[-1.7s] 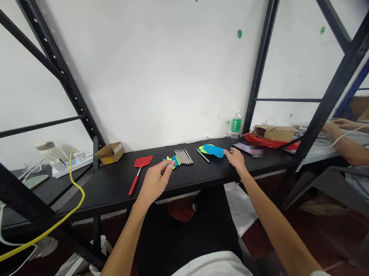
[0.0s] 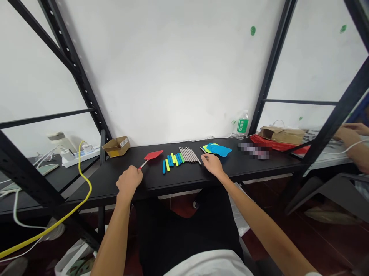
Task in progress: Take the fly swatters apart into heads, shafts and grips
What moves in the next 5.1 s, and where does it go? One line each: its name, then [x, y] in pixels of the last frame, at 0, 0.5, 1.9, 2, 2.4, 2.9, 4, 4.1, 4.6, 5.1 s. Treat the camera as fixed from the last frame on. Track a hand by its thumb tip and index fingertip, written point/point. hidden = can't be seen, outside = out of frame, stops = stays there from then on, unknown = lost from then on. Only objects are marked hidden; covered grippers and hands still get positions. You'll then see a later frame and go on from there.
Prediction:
red fly swatter head: [153, 155] [227, 150] [265, 161] [267, 164] [265, 182] [289, 164] [203, 146] [205, 147] [204, 155] [208, 157]
red swatter grip: [134, 174] [194, 168] [196, 163] [194, 163] [186, 163] [151, 151] [160, 164] stops
metal shaft of red swatter: [143, 165] [205, 161] [218, 162] [219, 162] [215, 169] [221, 157] [193, 190] [191, 185] [163, 174] [165, 174]
left hand: [143, 170]/[139, 173] [197, 172]/[198, 166] [180, 158]/[170, 178] [179, 156]/[168, 176] [176, 154]/[164, 172] [141, 152]/[142, 163] [199, 167]/[199, 169] [197, 166]/[198, 168] [186, 164]/[185, 165] [188, 166]/[188, 169]
right hand: [203, 157]/[201, 159] [207, 154]/[210, 173] [213, 154]/[216, 175] [214, 155]/[214, 176] [210, 167]/[204, 178] [224, 153]/[213, 150] [199, 164]/[196, 169] [199, 164]/[196, 168] [218, 144]/[203, 155] [215, 158]/[211, 155]

